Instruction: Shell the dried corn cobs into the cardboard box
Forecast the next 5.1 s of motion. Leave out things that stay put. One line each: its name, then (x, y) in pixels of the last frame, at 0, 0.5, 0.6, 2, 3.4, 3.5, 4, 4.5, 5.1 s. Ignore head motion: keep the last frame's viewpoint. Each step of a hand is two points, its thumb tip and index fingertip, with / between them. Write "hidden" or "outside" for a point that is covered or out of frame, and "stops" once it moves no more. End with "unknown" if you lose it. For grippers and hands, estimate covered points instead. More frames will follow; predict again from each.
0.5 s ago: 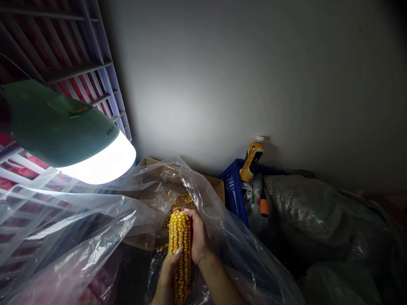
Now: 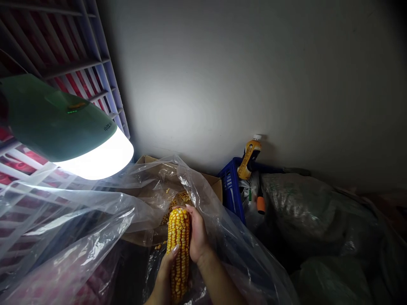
dried yellow corn cob: (179, 251) (177, 249) (177, 250) (177, 249) (177, 251) (176, 251) (175, 251) (178, 248) (177, 240)
left hand: (176, 245)/(185, 257) (176, 243)/(184, 254) (175, 245)/(184, 255) (176, 246)/(183, 252) (176, 246)/(183, 252) (176, 246)/(182, 251) (176, 247)/(182, 248) (181, 244)/(184, 242) (187, 242)/(180, 230)
right hand: (188, 208)/(177, 209) (184, 213)/(176, 206) (184, 211)/(176, 206) (181, 217)/(175, 208) (177, 216)/(173, 211) (176, 217)/(172, 212) (176, 212)/(170, 213) (176, 213)/(174, 210) (183, 209)/(178, 206)

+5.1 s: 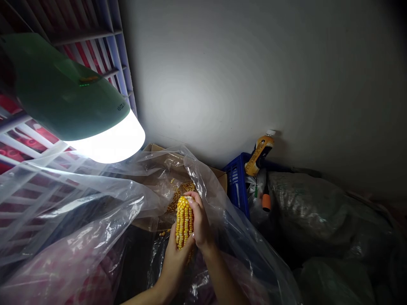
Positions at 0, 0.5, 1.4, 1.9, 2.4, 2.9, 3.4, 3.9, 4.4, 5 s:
dried yellow corn cob: (184, 230) (196, 224) (193, 222) (192, 225) (192, 224) (190, 225) (191, 224) (186, 230) (183, 234) (184, 235)
left hand: (194, 232)/(186, 220) (206, 236)/(195, 213) (199, 233)/(191, 213) (199, 233)/(190, 214) (198, 233)/(190, 215) (199, 234)/(189, 216) (199, 232)/(190, 214) (196, 234)/(186, 220) stops
right hand: (192, 200)/(186, 197) (209, 203)/(199, 194) (204, 203)/(196, 193) (201, 203)/(194, 194) (204, 204)/(194, 194) (200, 204)/(192, 196) (205, 204)/(192, 192) (191, 202)/(183, 197) (189, 205)/(180, 196) (190, 209)/(179, 197)

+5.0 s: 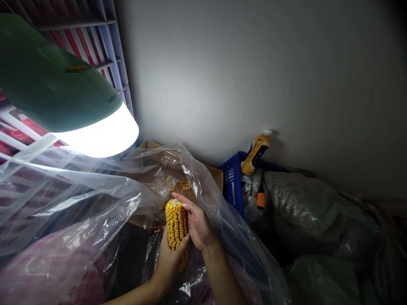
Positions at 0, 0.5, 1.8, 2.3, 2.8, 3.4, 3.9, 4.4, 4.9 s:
dried yellow corn cob: (177, 231) (178, 231) (183, 234) (179, 232) (181, 228) (193, 225) (188, 223) stops
left hand: (188, 232)/(179, 219) (189, 232)/(180, 219) (191, 234)/(188, 219) (187, 232)/(185, 217) (192, 229)/(186, 214) (201, 233)/(194, 210) (197, 229)/(190, 214) stops
right hand: (185, 206)/(174, 194) (184, 206)/(175, 194) (189, 202)/(180, 195) (184, 205)/(180, 190) (187, 204)/(180, 190) (204, 206)/(198, 189) (197, 204)/(190, 195) (197, 199)/(189, 196) (193, 203)/(190, 190)

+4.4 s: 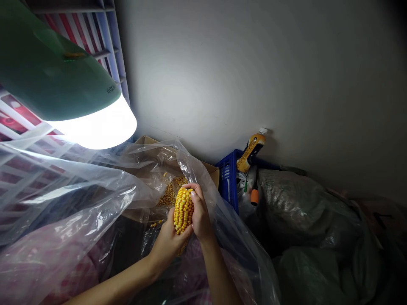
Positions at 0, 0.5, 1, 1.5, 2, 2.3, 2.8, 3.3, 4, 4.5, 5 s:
dried yellow corn cob: (182, 216) (183, 214) (181, 215) (173, 227) (171, 226) (169, 225) (185, 223) (181, 222) (179, 223) (171, 229) (174, 224)
left hand: (191, 223)/(184, 208) (192, 221)/(185, 208) (191, 221)/(184, 209) (181, 223)/(175, 218) (179, 222)/(173, 221) (178, 223)/(172, 220) (194, 227)/(186, 210) (190, 225)/(179, 209) (186, 223)/(178, 210) (177, 224)/(172, 219) (179, 223)/(173, 214)
right hand: (194, 193)/(185, 190) (190, 197)/(187, 184) (189, 195)/(185, 187) (173, 197)/(172, 197) (170, 199)/(168, 199) (170, 195)/(169, 200) (189, 191)/(186, 193) (185, 199)/(178, 191) (183, 200)/(177, 194) (170, 202)/(167, 200) (172, 201)/(169, 198)

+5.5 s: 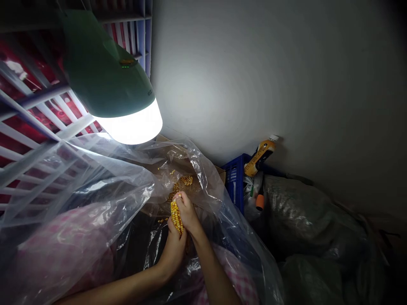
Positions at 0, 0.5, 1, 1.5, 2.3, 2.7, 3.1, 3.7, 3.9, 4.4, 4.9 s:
dried yellow corn cob: (178, 223) (179, 220) (177, 224) (180, 220) (184, 218) (182, 220) (184, 220) (190, 222) (190, 222) (187, 224) (192, 226)
left hand: (185, 223)/(179, 215) (185, 220)/(178, 214) (183, 222)/(177, 218) (186, 220)/(179, 212) (189, 217)/(182, 206) (189, 219)/(182, 210) (189, 214)/(185, 204) (194, 216)/(194, 206) (193, 217)/(193, 208) (192, 216)/(192, 214) (204, 214)/(198, 210)
right hand: (178, 196)/(175, 200) (177, 202)/(174, 196) (175, 200)/(171, 200) (179, 199)/(173, 194) (187, 197)/(181, 188) (186, 195)/(180, 190) (189, 196)/(184, 188) (199, 198)/(194, 186) (196, 197)/(192, 188) (194, 196)/(190, 190) (263, 196)/(260, 183)

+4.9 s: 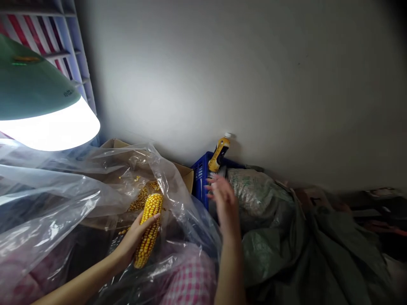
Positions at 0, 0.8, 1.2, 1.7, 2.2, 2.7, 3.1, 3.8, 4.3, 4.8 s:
dried yellow corn cob: (149, 230) (141, 241) (140, 228) (128, 243) (128, 242) (128, 241) (130, 239) (131, 237) (135, 232) (133, 235)
orange-handled screwdriver: (219, 193) (224, 199) (197, 249) (165, 252) (163, 239) (142, 252) (170, 242) (162, 238) (143, 254) (169, 240)
left hand: (159, 214)/(158, 212) (155, 235)/(152, 230) (150, 231)/(144, 225) (136, 241)/(132, 234) (136, 242)/(132, 235) (139, 241)/(132, 237) (138, 241)/(133, 235) (139, 240)/(133, 235) (140, 236)/(133, 232) (139, 240)/(133, 236)
right hand: (211, 186)/(210, 176) (225, 203)/(223, 203) (202, 268)/(198, 249) (162, 268)/(162, 257) (163, 251)/(161, 249) (148, 269)/(149, 246) (172, 251)/(167, 248) (164, 247)/(161, 247) (141, 278)/(144, 261) (165, 250)/(163, 247)

